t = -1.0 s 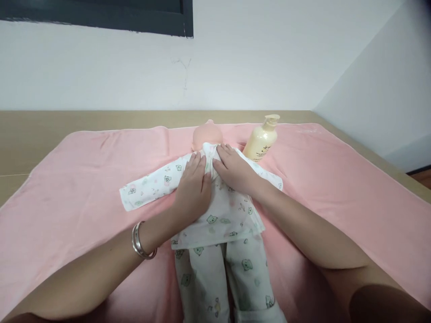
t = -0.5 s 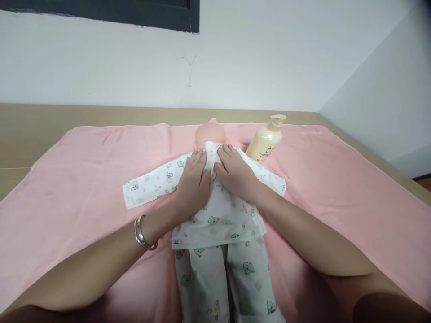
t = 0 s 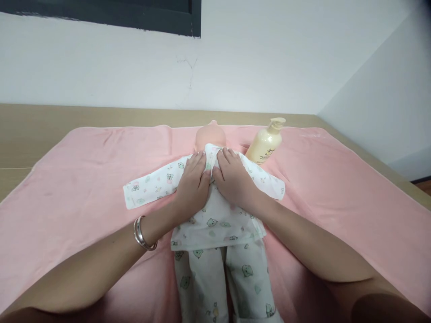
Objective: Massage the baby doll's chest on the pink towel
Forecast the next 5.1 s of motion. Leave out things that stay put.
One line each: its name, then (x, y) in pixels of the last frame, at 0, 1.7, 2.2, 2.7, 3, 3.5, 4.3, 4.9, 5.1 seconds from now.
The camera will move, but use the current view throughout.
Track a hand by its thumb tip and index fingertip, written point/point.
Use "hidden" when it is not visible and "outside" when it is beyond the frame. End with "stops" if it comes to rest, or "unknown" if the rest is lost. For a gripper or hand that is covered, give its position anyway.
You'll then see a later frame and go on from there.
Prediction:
left hand: (207, 170)/(207, 154) (206, 166)/(206, 153) (206, 161)/(209, 149) (205, 165)/(207, 150) (205, 166)/(204, 152) (207, 169)/(202, 154) (209, 167)/(206, 156) stops

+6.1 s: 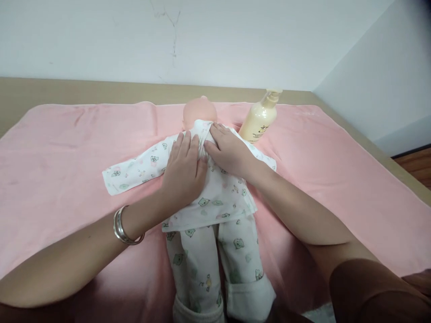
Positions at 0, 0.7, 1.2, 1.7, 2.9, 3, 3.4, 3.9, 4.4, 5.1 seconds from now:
baby doll in white patterned pajamas: (209, 196) (209, 195) (208, 195) (210, 195) (204, 196) (204, 197) (203, 199) (203, 199) (210, 206) (210, 206)
left hand: (203, 155)/(198, 136) (203, 154)/(199, 136) (196, 140)/(190, 127) (202, 153)/(195, 134) (190, 147)/(190, 132) (190, 150)/(191, 133) (185, 151)/(187, 135) (186, 150)/(189, 134) (197, 130)/(193, 121) (239, 79)/(251, 92)
right hand: (207, 142)/(206, 132) (208, 138)/(212, 125) (204, 151)/(208, 132) (208, 138)/(214, 124) (198, 144)/(200, 129) (201, 143)/(206, 127) (200, 150)/(196, 132) (201, 144)/(200, 122) (259, 97)/(265, 59) (258, 96)/(255, 88)

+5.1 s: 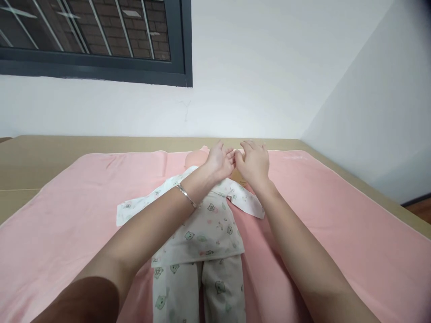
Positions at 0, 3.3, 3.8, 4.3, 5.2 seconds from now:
left hand: (223, 141)/(236, 147) (182, 161)/(216, 157) unknown
right hand: (239, 151)/(238, 144) (181, 185)/(181, 151) (152, 234)/(144, 190) (108, 303)/(115, 214) (199, 183)/(203, 171)

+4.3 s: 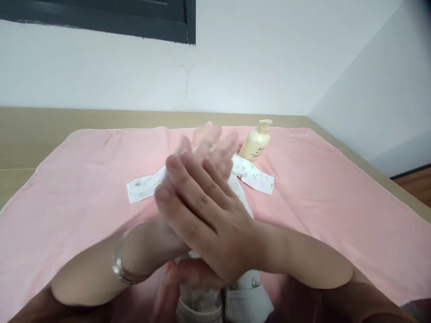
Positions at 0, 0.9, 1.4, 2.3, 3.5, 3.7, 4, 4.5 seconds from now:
baby doll in white patterned pajamas: (212, 215) (210, 207) stops
right hand: (162, 281)/(147, 194) (210, 161)/(212, 149) (212, 158)/(213, 148) (212, 164)/(216, 155) (211, 163)/(210, 155) (211, 162)/(209, 155) (213, 162)/(211, 154) (213, 161)/(214, 153)

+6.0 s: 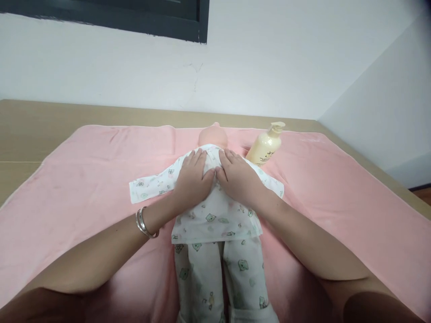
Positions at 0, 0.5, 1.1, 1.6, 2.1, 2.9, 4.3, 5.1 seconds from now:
left hand: (210, 169)/(206, 153) (212, 172)/(208, 156) (212, 170)/(207, 156) (209, 168)/(197, 152) (215, 175)/(211, 159) (212, 168)/(208, 155) (208, 173)/(207, 157) (211, 163)/(208, 151)

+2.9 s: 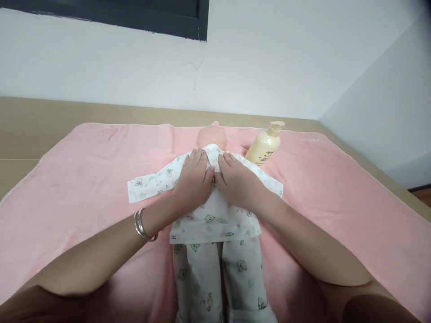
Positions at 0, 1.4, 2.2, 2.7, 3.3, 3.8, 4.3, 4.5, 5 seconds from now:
left hand: (211, 167)/(207, 154) (207, 172)/(206, 156) (210, 162)/(207, 149) (212, 168)/(208, 154) (205, 162)/(204, 150) (202, 166)/(205, 152) (204, 170)/(207, 154) (206, 175)/(209, 156) (208, 168)/(210, 154)
right hand: (217, 169)/(217, 157) (216, 166)/(215, 153) (221, 161)/(217, 150) (219, 164)/(220, 151) (211, 175)/(209, 157) (218, 164)/(212, 148) (215, 169)/(211, 153) (219, 166)/(214, 145) (237, 149)/(232, 128)

